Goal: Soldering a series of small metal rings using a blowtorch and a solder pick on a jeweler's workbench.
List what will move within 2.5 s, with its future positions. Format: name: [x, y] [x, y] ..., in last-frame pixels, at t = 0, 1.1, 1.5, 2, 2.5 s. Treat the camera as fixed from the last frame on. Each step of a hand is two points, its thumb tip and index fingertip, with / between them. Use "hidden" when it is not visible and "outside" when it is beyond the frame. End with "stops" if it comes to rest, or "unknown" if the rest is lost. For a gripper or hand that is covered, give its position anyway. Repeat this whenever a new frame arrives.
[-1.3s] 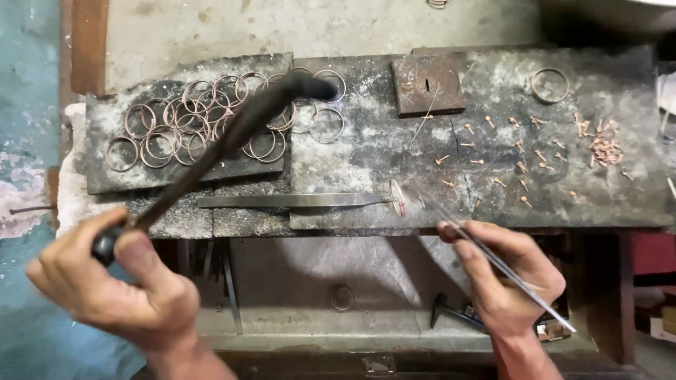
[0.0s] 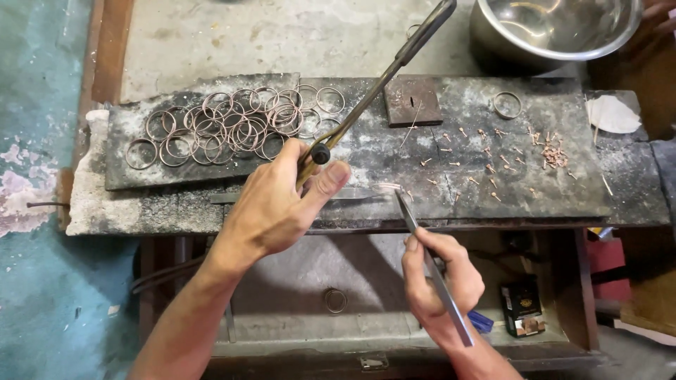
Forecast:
brass blowtorch: [361, 106] [111, 87] [155, 91] [354, 105] [373, 121]
steel tweezers (solder pick): [434, 269] outside [468, 79] [501, 222] [475, 227]
left hand: [342, 171]/[317, 181] [93, 198]/[141, 164] [155, 191]/[167, 163] [332, 190]/[311, 182] [346, 192]/[323, 179]
right hand: [416, 239]/[424, 232] [441, 14]/[435, 17] [573, 5]/[566, 6] [479, 206]/[475, 200] [461, 216]/[456, 212]

